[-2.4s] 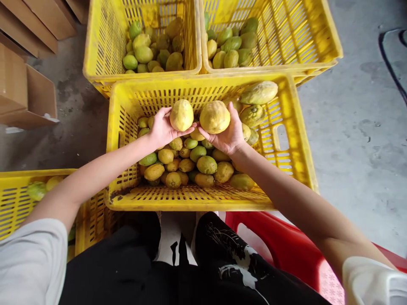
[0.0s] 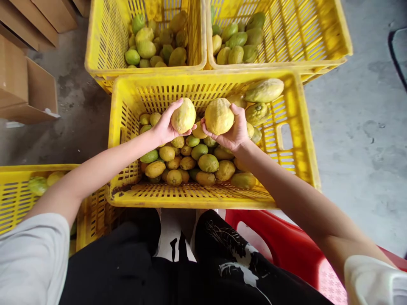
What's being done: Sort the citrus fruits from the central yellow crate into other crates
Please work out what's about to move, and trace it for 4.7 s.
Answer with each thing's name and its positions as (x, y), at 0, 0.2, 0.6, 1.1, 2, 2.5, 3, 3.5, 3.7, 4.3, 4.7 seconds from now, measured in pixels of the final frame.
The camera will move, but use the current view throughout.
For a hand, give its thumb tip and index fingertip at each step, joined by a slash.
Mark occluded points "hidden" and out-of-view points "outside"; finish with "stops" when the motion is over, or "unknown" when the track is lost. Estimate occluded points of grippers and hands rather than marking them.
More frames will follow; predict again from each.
left hand: (180, 94)/(192, 106) (175, 97)/(190, 104) (182, 93)/(192, 98) (180, 101)/(192, 103) (180, 100)/(192, 103) (182, 99)/(189, 105) (179, 98)/(193, 110) (176, 101)/(190, 106) (184, 98)/(194, 108) (175, 96)/(188, 101) (177, 92)/(188, 104)
right hand: (227, 104)/(211, 107) (228, 101)/(206, 109) (232, 100)/(214, 105) (226, 106)/(211, 108) (222, 108)/(210, 107) (224, 106)/(208, 109) (222, 109)/(209, 111) (225, 113)/(209, 108) (226, 110)/(210, 107) (225, 111)/(207, 106) (223, 101)/(207, 109)

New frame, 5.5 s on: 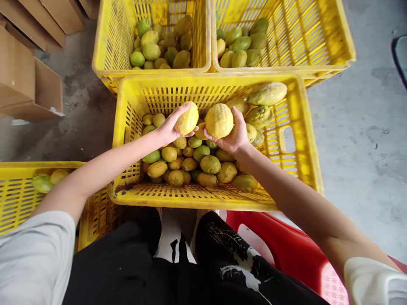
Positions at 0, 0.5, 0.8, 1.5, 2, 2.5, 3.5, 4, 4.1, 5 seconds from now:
small yellow citrus fruit: (186, 119) (186, 116) (184, 117) (188, 116) (180, 75) (176, 104) (147, 64) (138, 60) (142, 69) outside
large ribbed yellow citrus fruit: (219, 120) (219, 122) (216, 122) (213, 121) (239, 82) (250, 93) (258, 50) (248, 50) (255, 48) (280, 9)
left hand: (188, 98)/(194, 107) (181, 100)/(195, 107) (183, 99)/(194, 108) (189, 101)/(197, 112) (177, 28)/(172, 41) (170, 72)/(187, 82) (116, 26)/(133, 27) outside/(134, 20) (109, 8)/(138, 33) unknown
right hand: (230, 106)/(214, 111) (227, 108)/(215, 112) (226, 111)/(211, 111) (219, 107)/(207, 111) (242, 46)/(237, 44) (275, 58)/(251, 65) (300, 7)/(265, 9) (285, 39)/(248, 16) (297, 31)/(260, 5) unknown

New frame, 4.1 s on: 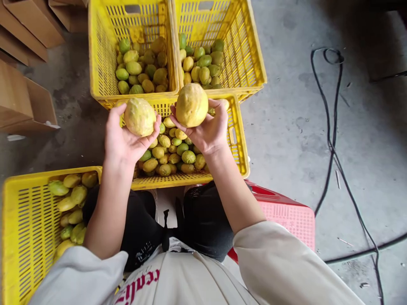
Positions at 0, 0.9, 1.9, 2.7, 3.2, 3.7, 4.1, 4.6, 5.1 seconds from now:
small yellow citrus fruit: (140, 117) (139, 109) (142, 110) (141, 108) (140, 107) (145, 108) (151, 112) (152, 116) (150, 124)
left hand: (125, 99)/(136, 99) (120, 83)/(135, 96) (132, 100)/(134, 102) unknown
right hand: (206, 100)/(189, 91) (213, 88)/(190, 93) (210, 88)/(192, 92) (208, 83)/(192, 82) (206, 85)/(189, 84) (211, 94)/(193, 89) (205, 87)/(185, 91) (213, 94)/(193, 91) (205, 104)/(183, 99)

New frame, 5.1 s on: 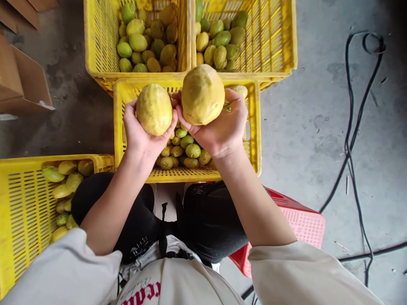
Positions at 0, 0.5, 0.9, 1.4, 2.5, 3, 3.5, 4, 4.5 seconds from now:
small yellow citrus fruit: (154, 109) (159, 112) (154, 108) (155, 105) (155, 104) (145, 104) (152, 105) (157, 111) (150, 107)
large ribbed yellow citrus fruit: (203, 95) (212, 97) (210, 91) (209, 92) (198, 99) (193, 97) (198, 97) (198, 97) (190, 102)
left hand: (138, 94)/(156, 85) (140, 97)/(161, 89) (132, 92)/(148, 86) (136, 94)/(150, 84) (137, 97)/(140, 86) (124, 85)/(130, 85) (137, 82)/(142, 87) (153, 87)/(154, 90) (133, 84)/(142, 83)
right hand: (225, 87)/(198, 79) (227, 78)/(193, 78) (219, 82)/(200, 79) (220, 84)/(201, 76) (206, 89)/(189, 90) (204, 88)/(190, 91) (211, 84)/(188, 93) (206, 86)/(186, 91) (204, 84)/(191, 84)

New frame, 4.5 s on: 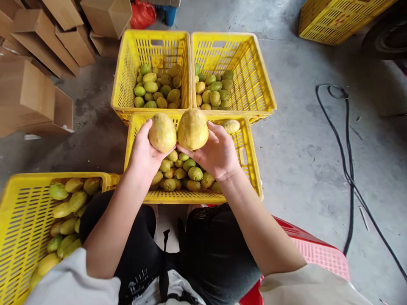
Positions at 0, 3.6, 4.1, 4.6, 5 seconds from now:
large ribbed yellow citrus fruit: (193, 130) (161, 83) stops
red plastic stool: (305, 254) (305, 254) (305, 254) (275, 302) (206, 236)

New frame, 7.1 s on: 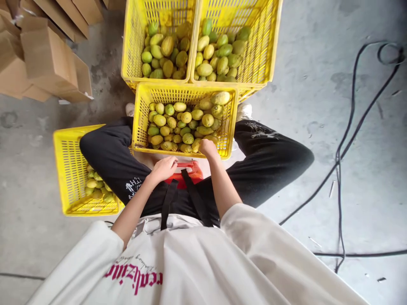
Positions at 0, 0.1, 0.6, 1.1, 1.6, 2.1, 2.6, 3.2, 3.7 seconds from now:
oval pale yellow citrus fruit: hidden hidden hidden (165, 148) (184, 108) (168, 96) (170, 105) (170, 122) (171, 119)
bumpy yellow-green citrus fruit: hidden hidden hidden (198, 145) (201, 114) (200, 105) (203, 107) (209, 122) (208, 118)
left hand: (176, 163)/(178, 161) (175, 155)/(175, 153) (169, 144)/(166, 142) (173, 148)/(171, 144) (183, 117)/(186, 106) (159, 85)/(172, 89) (173, 93)/(176, 99) (169, 112)/(175, 113) (165, 110)/(174, 109)
right hand: (198, 146)/(200, 144) (196, 144)/(198, 140) (193, 146)/(194, 141) (195, 151)/(194, 140) (194, 102)/(192, 110) (207, 89)/(199, 96) (205, 93)/(200, 98) (214, 111)/(206, 114) (215, 107)/(207, 109)

